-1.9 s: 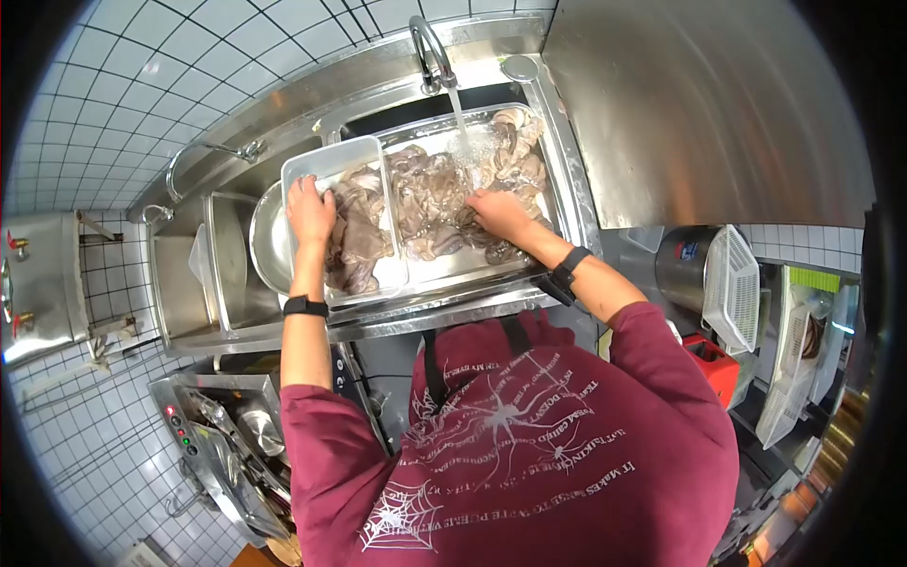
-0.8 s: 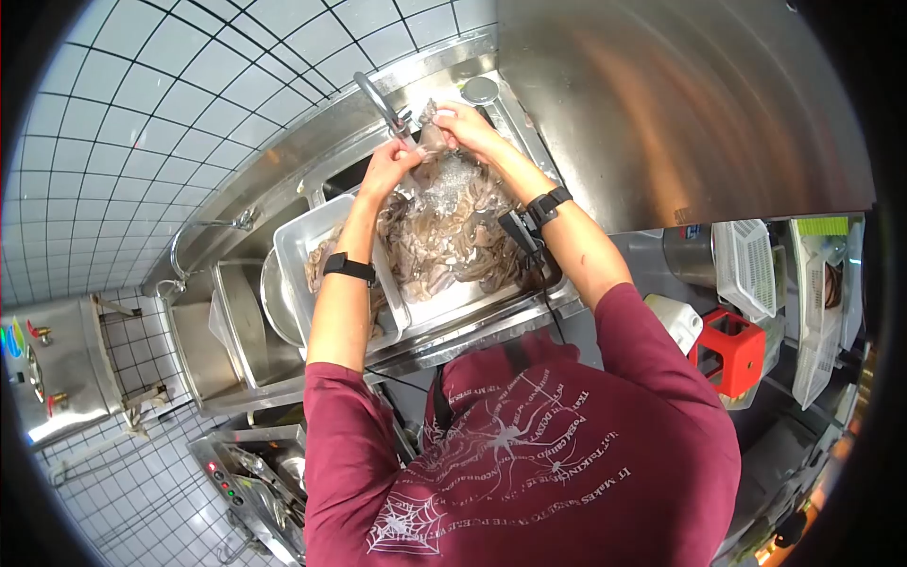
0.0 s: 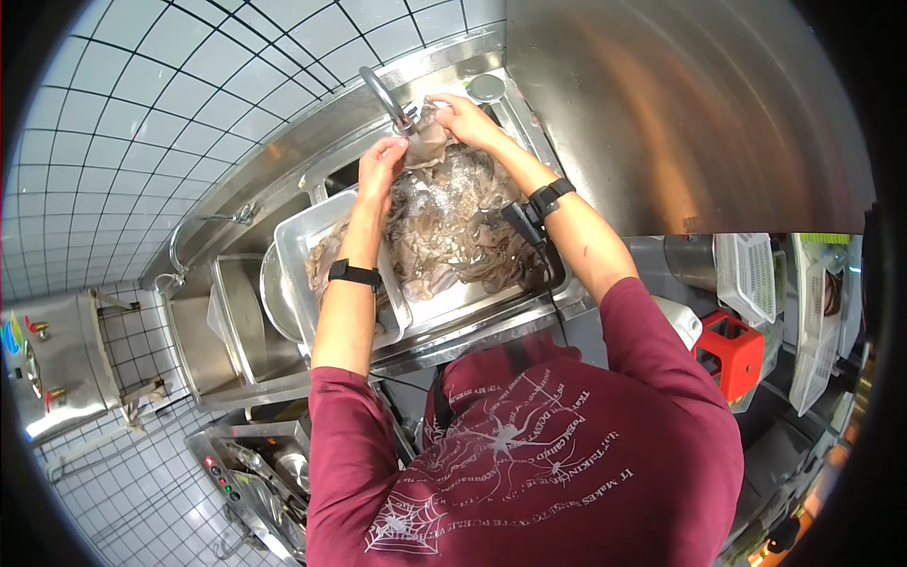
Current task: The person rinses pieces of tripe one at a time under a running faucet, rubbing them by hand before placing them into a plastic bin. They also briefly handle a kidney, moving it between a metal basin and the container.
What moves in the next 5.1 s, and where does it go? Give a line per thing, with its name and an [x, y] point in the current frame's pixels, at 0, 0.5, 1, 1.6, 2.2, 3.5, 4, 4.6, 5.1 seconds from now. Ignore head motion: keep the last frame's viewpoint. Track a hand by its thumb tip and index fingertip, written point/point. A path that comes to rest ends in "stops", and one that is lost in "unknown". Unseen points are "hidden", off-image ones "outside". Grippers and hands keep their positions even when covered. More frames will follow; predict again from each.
large gray-brown tripe sheet: [425, 137] [426, 141] [424, 148] [470, 175] [428, 148] [419, 161] [446, 136] [463, 130] [439, 141]
left hand: [406, 144]/[405, 145] [410, 157]/[409, 160] [404, 161]/[400, 166] [462, 158]/[456, 151] [437, 166]/[427, 157] [392, 191]/[391, 194] [402, 160]/[408, 164] [457, 153]/[451, 137] [407, 161]/[401, 159]
right hand: [434, 118]/[424, 102] [430, 117]/[417, 95] [443, 118]/[436, 102] [460, 155]/[450, 140] [419, 125]/[418, 120] [430, 127]/[427, 120] [452, 97]/[454, 98] [445, 105]/[437, 105] [452, 114]/[448, 111]

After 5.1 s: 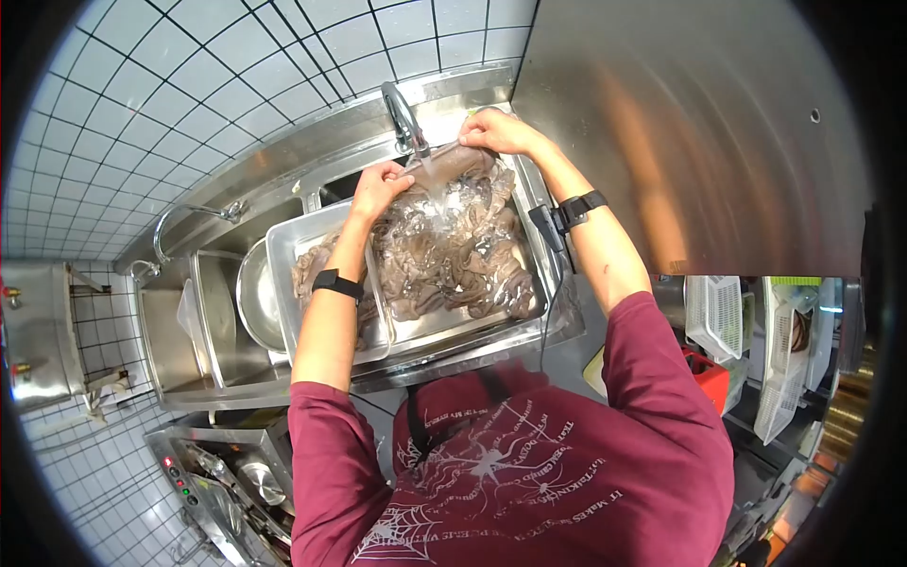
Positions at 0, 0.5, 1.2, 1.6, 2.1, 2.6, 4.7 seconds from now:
large gray-brown tripe sheet: [448, 166] [463, 157] [467, 163] [466, 166] [470, 161] [462, 167] [439, 181]
left hand: [413, 181]/[407, 179] [426, 174]/[414, 174] [426, 179]/[424, 177] [421, 170]/[422, 177] [425, 169]/[423, 170] [412, 182]/[415, 179] [450, 153]/[460, 147]
right hand: [465, 142]/[460, 139] [487, 123]/[489, 122] [504, 125]/[503, 128] [502, 130]/[504, 134] [502, 127]/[502, 132] [494, 129]/[495, 134] [475, 202]/[476, 187]

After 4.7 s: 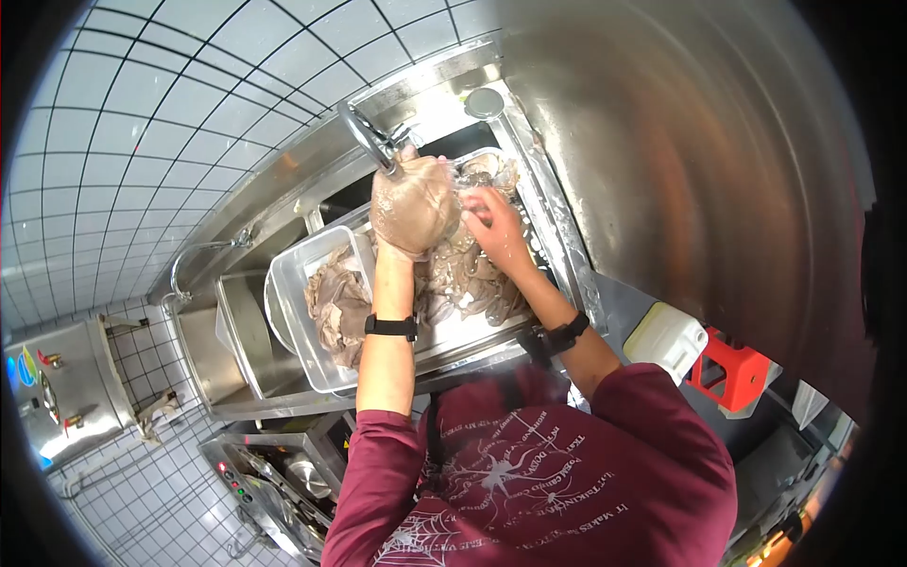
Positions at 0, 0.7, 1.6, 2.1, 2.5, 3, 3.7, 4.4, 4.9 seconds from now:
large gray-brown tripe sheet: [415, 206] [267, 304] hidden hidden hidden hidden hidden hidden hidden
thin gray-brown tripe piece: hidden [456, 236] [442, 231] [413, 217] [410, 190] [431, 166] [426, 173] [398, 196] [432, 198]
left hand: [422, 172]/[435, 160] [234, 320]/[232, 289] [451, 244]/[448, 226] [386, 206]/[393, 215] [392, 197]/[393, 204] [395, 183]/[397, 181] [414, 190]/[420, 179] [368, 197]/[374, 197] [416, 182]/[426, 179]
right hand: [463, 218]/[462, 200] [463, 228]/[457, 225] [434, 211]/[430, 207] [436, 210]/[426, 204] [438, 164]/[433, 164] [451, 131]/[446, 132] [424, 160]/[399, 134] [413, 155]/[401, 149] [431, 226]/[419, 214]

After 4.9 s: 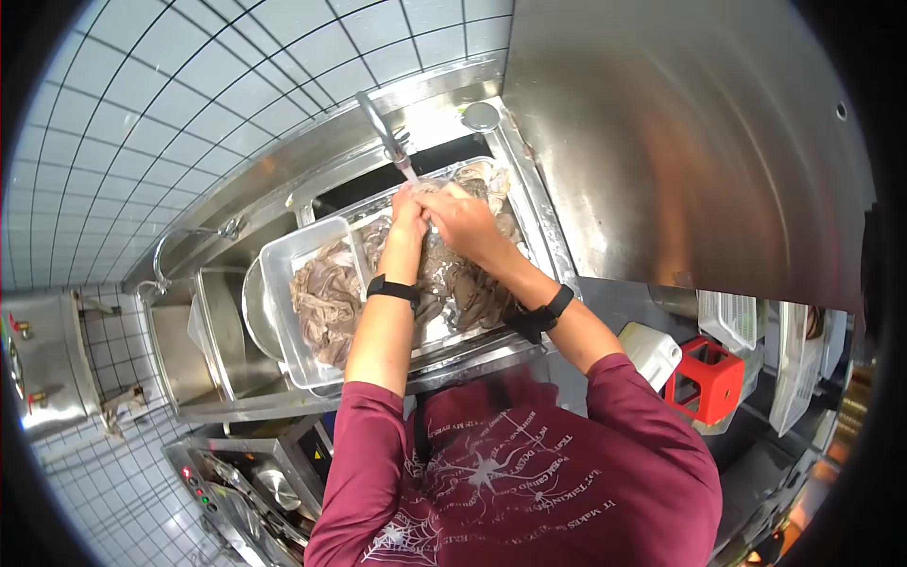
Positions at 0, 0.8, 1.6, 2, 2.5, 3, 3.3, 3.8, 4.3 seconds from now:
thin gray-brown tripe piece: [432, 193] [433, 162] [413, 175] [410, 204] [405, 259] [412, 262] [338, 289] hidden hidden
narrow brown tripe piece: hidden hidden hidden hidden hidden hidden hidden [437, 237] [427, 194]
left hand: [414, 181]/[424, 179] [390, 160]/[410, 135] [418, 154]/[419, 130] [357, 194]/[403, 173] [383, 233]/[417, 225] [391, 235]/[410, 243] [324, 264]/[336, 257] [349, 287]/[339, 276] [428, 227]/[427, 221]
right hand: [435, 213]/[425, 201] [383, 218]/[375, 202] [453, 185]/[448, 179] [452, 171]/[448, 177] [420, 286]/[409, 272] [489, 292]/[481, 284] [488, 260]/[477, 249] [447, 222]/[450, 217] [441, 159]/[437, 168]

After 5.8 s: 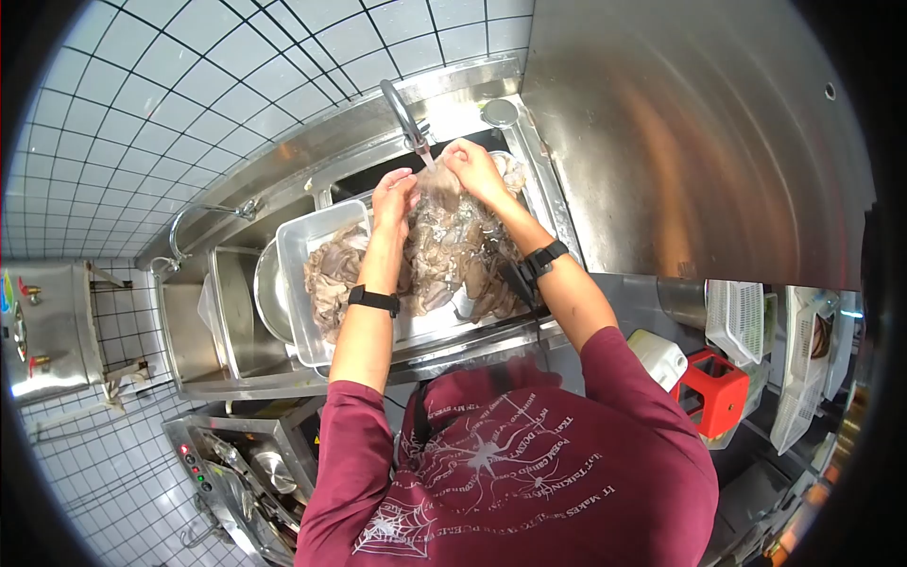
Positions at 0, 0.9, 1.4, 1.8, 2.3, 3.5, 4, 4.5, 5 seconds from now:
narrow brown tripe piece: [437, 184] [459, 197] [464, 192] [472, 186] [464, 181] [425, 176] [452, 193] [451, 239] [423, 247]
left hand: [414, 177]/[412, 170] [429, 191]/[446, 188] [420, 174]/[436, 167] [429, 168]/[435, 155] [425, 172]/[427, 153] [420, 183]/[441, 171] [435, 189]/[442, 178] [443, 231]/[452, 224] [421, 228]/[430, 233]
right hand: [445, 159]/[446, 159] [457, 190]/[444, 154] [495, 217]/[475, 171] [507, 211]/[486, 167] [502, 196]/[468, 159] [436, 150]/[423, 142] [463, 203]/[459, 176] [452, 266]/[445, 253] [522, 251]/[519, 248]

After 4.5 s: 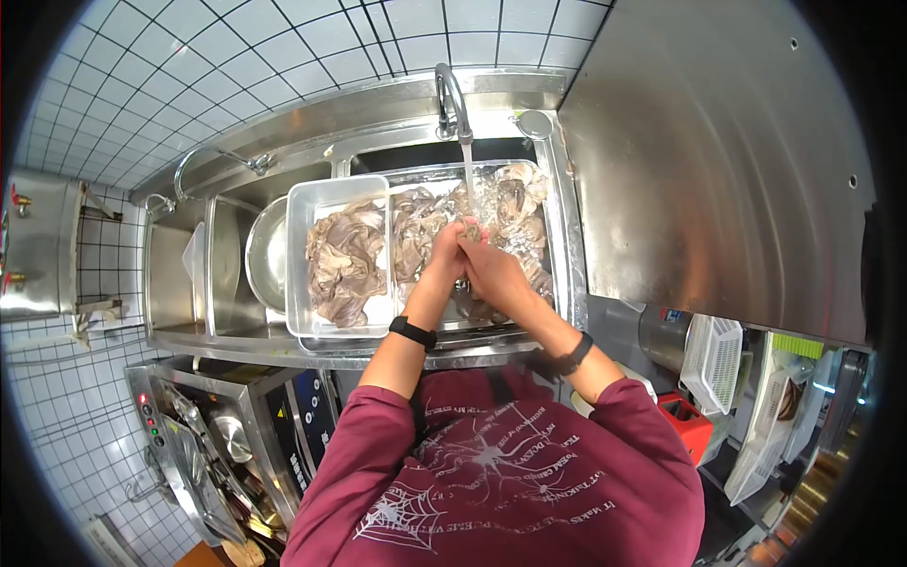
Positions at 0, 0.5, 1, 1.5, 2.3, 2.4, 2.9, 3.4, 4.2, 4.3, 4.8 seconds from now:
narrow brown tripe piece: [472, 234] [442, 236] [349, 235] hidden hidden hidden hidden hidden hidden hidden hidden
pale beige tripe piece: hidden hidden [485, 276] [494, 216] [471, 182] [469, 181] [471, 175] [479, 165] stops
left hand: [463, 225]/[473, 220] [444, 217]/[452, 224] [351, 242]/[349, 216] [377, 246]/[365, 224] [450, 171]/[452, 179] [453, 164]/[458, 170] [460, 163]/[463, 159] [456, 175]/[457, 152] [447, 183]/[448, 182] [443, 176]/[444, 178] [445, 185]/[455, 195]
right hand: [471, 260]/[466, 246] [536, 261]/[533, 256] [493, 272]/[493, 269] [505, 219]/[505, 216] [488, 188]/[488, 177] [483, 186]/[482, 178] [501, 152]/[488, 163] [499, 145]/[480, 148] [500, 139]/[484, 136] stops

